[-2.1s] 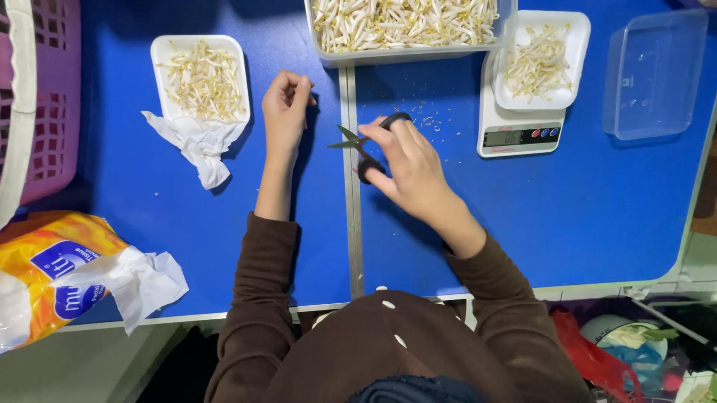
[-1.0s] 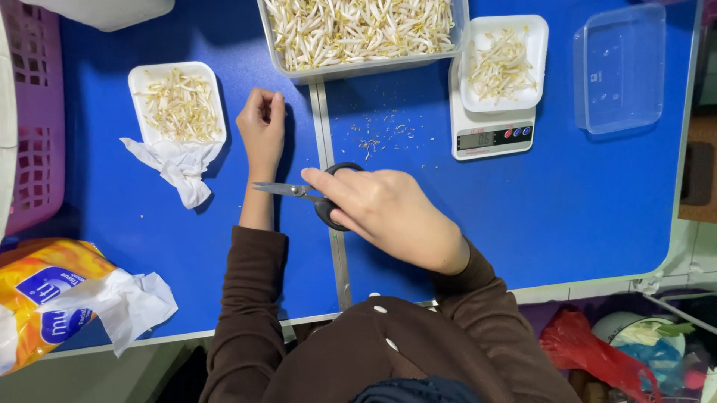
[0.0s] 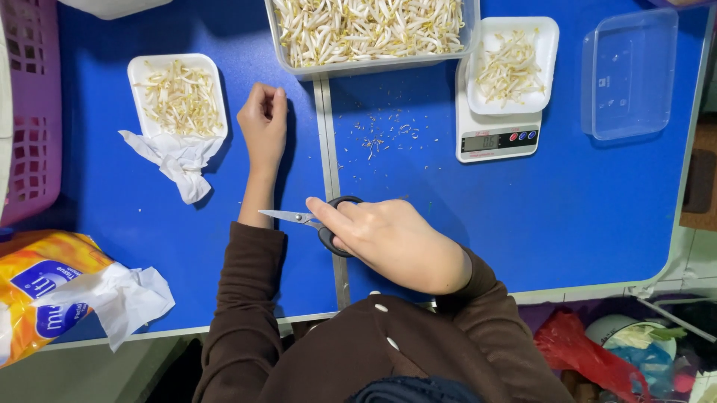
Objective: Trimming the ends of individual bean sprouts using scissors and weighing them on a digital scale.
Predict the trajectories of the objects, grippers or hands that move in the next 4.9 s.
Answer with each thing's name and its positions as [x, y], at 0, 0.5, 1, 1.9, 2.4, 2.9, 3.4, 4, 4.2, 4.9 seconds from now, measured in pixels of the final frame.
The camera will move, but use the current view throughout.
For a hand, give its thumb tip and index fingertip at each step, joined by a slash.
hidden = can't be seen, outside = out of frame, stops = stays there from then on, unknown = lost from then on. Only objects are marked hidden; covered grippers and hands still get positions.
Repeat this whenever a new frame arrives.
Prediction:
black-handled scissors: [310, 219] [312, 207] [310, 209] [310, 207] [312, 203] [315, 207] [314, 201] [321, 200] stops
left hand: [277, 89]/[281, 103] [278, 89]/[281, 101] [278, 91]/[282, 102] [278, 90]/[281, 102] [278, 90]/[282, 102] [279, 91]/[282, 102] [287, 88]/[287, 99] [332, 39]/[326, 0] [325, 32]/[333, 13] [312, 28]/[307, 27]
right hand: [336, 234]/[311, 203] [333, 226]/[315, 196] [331, 227]/[313, 199] [335, 221]/[320, 202] [338, 220]/[321, 196] [340, 222]/[323, 203] [339, 218]/[323, 194] [354, 216]/[329, 191] stops

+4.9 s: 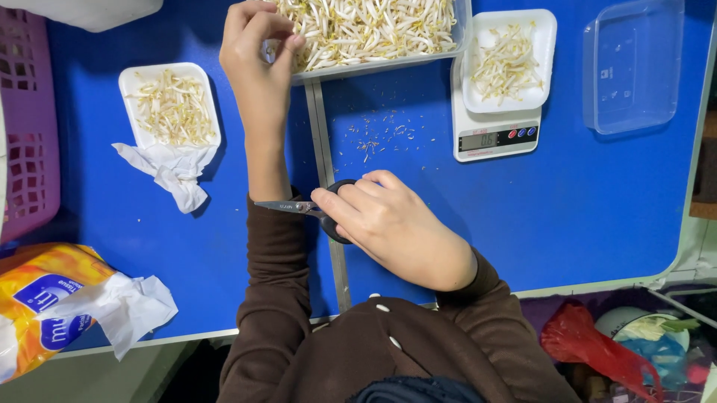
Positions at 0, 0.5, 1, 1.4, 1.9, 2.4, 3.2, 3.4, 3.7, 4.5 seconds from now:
black-handled scissors: [310, 208] [313, 206] [341, 164] [405, 113] [423, 126] [424, 136] [381, 159] [379, 164] [551, 118] [544, 128]
single bean sprout: hidden hidden hidden [332, 128] [351, 145] [356, 149] [313, 116] [325, 131] [305, 130] [295, 127]
left hand: [297, 35]/[291, 35] [287, 25]/[287, 19] [286, 54]/[307, 32] [316, 104]/[272, 30] [339, 133]/[290, 57] [347, 155]/[345, 150] [297, 118]/[303, 116] [309, 121]/[315, 124] [293, 120]/[296, 119] [281, 113]/[283, 114]
right hand: [345, 222]/[318, 197] [344, 218]/[317, 195] [357, 185]/[344, 152] [362, 138]/[406, 101] [364, 136]/[411, 114] [365, 144]/[415, 122] [359, 203]/[377, 152] [355, 201]/[371, 150] [508, 129]/[559, 102] [519, 131]/[551, 115]

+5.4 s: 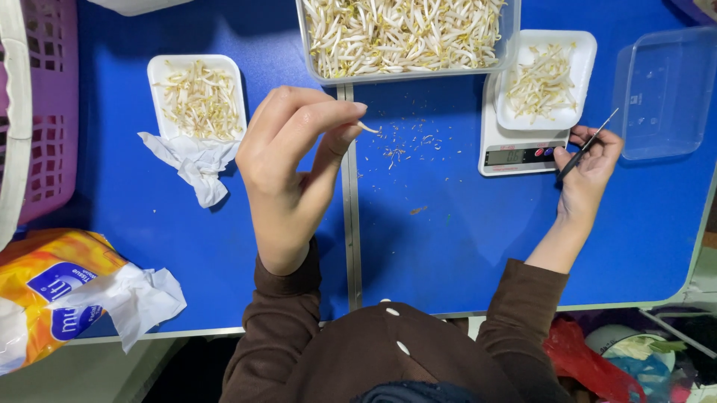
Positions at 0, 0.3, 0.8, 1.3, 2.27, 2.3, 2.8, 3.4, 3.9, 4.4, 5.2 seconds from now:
black-handled scissors: [586, 146] [585, 146] [611, 143] [614, 114] [615, 106] [615, 107] [618, 102] [639, 104] [656, 111] [618, 129] [582, 143]
white foam tray of bean sprouts: [544, 79] [544, 79] [544, 79] [544, 79] [542, 81] [542, 81] [541, 80] [569, 73] [583, 73] [520, 107] [515, 93]
single bean sprout: [367, 128] [370, 129] [367, 127] [361, 131] [361, 128] [361, 128] [362, 127] [358, 126] [383, 150] [518, 151] [510, 141]
left hand: [351, 113]/[361, 114] [354, 114]/[364, 115] [351, 111]/[360, 112] [343, 115]/[353, 116] [347, 114]/[353, 116] [347, 114]/[353, 116] [348, 116]/[356, 113] [342, 111]/[352, 112] [372, 136]/[382, 142] [514, 153]/[513, 157] [504, 139]/[503, 144]
right hand: [557, 147]/[595, 133] [557, 148]/[593, 133] [582, 137]/[615, 137] [578, 120]/[613, 111] [578, 118]/[610, 102] [579, 117]/[611, 101] [580, 111]/[613, 96] [599, 109]/[633, 98] [611, 112]/[654, 104] [564, 133]/[608, 124] [551, 152]/[585, 138]

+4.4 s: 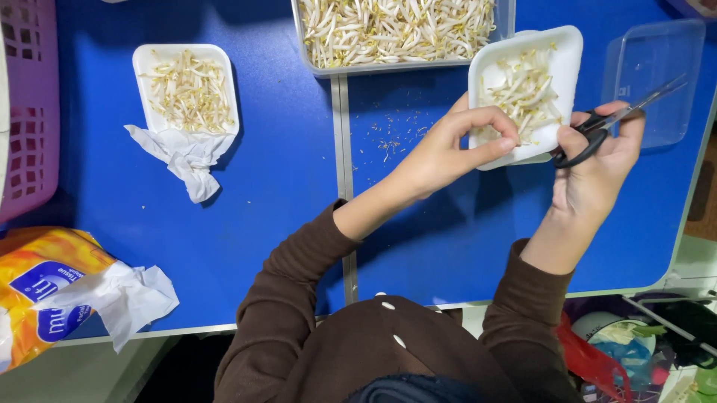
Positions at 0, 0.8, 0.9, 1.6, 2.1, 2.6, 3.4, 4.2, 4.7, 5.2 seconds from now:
black-handled scissors: [614, 120] [576, 134] [574, 134] [571, 135] [570, 134] [609, 125] [640, 80] [628, 69] [627, 70] [617, 68]
white foam tray of bean sprouts: [524, 96] [533, 79] [531, 78] [530, 80] [523, 81] [522, 85] [546, 98] [549, 81] [552, 77] [544, 76]
single bean sprout: [519, 142] [511, 132] [510, 131] [511, 129] [507, 128] [512, 133] [510, 137] [386, 97] stops
left hand: [515, 144]/[513, 148] [506, 130]/[504, 135] [506, 130]/[504, 135] [505, 129]/[503, 134] [502, 127]/[501, 132] [505, 131]/[504, 135] [503, 136]/[507, 138] [377, 100]/[384, 103] [381, 98]/[387, 102] [379, 96]/[385, 95]
right hand: [561, 124]/[604, 114] [545, 143]/[578, 129] [543, 144]/[576, 130] [543, 145]/[575, 129] [543, 143]/[572, 128] [588, 131]/[601, 115] [591, 94]/[626, 81] [590, 82]/[619, 71] [589, 80]/[619, 68] [578, 79]/[609, 67]

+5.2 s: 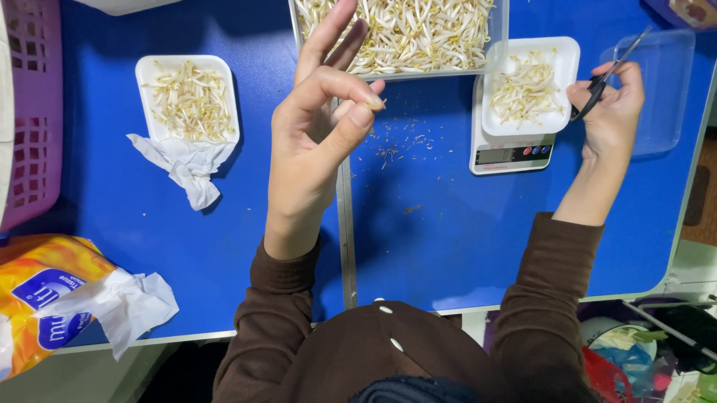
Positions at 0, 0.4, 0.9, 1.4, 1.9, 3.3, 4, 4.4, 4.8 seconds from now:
black-handled scissors: [606, 76] [599, 75] [627, 80] [625, 81] [620, 102] [397, 128] [388, 150] [303, 179] [311, 172]
single bean sprout: [376, 103] [374, 106] [370, 108] [368, 109] [368, 111] [357, 98] [377, 101] [447, 170] [458, 157]
left hand: [369, 107]/[375, 106] [367, 108]/[370, 112] [363, 111]/[365, 111] [358, 110]/[365, 114] [359, 112]/[366, 115] [326, 99]/[348, 99] [348, 98]/[370, 98] [431, 165]/[430, 165] [435, 156]/[445, 155]
right hand: [569, 87]/[598, 75] [565, 86]/[597, 73] [591, 82]/[624, 75] [590, 82]/[621, 76] [577, 100]/[619, 93] [399, 162]/[409, 123] [394, 188]/[398, 148] [373, 185]/[372, 194] [371, 183]/[364, 158]

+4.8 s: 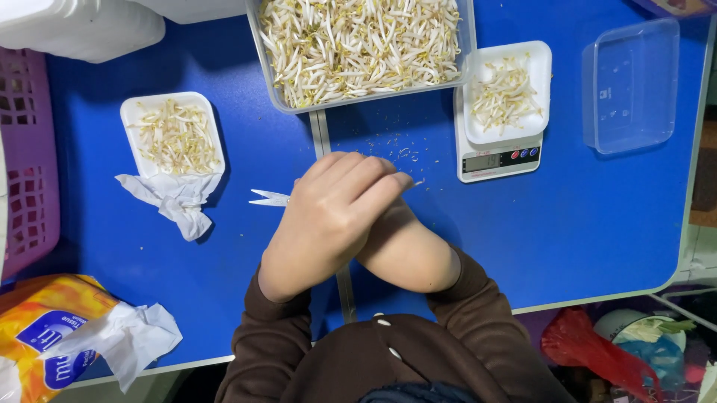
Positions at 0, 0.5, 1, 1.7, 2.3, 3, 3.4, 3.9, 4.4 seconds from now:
black-handled scissors: [287, 200] [372, 148] [373, 165] [370, 171] [369, 181] [368, 182] [365, 180] [358, 177] [353, 198]
single bean sprout: [416, 185] [337, 128] [338, 127] [339, 144] [337, 150] [331, 150] [329, 151] [312, 125] [318, 129]
left hand: [392, 186]/[404, 182] [308, 118]/[322, 127] [307, 129]/[323, 130] [315, 134]/[328, 137] [308, 134]/[327, 139] [299, 136]/[322, 143] [297, 132]/[317, 141] [282, 128]/[303, 126] [297, 127]/[318, 122]
right hand: [349, 205]/[339, 182] [369, 187]/[375, 142] [368, 213]/[375, 161] [365, 222]/[370, 171] [368, 238]/[367, 177] [385, 216]/[368, 178] [382, 215]/[358, 168] [386, 207]/[361, 165] [382, 224]/[351, 181]

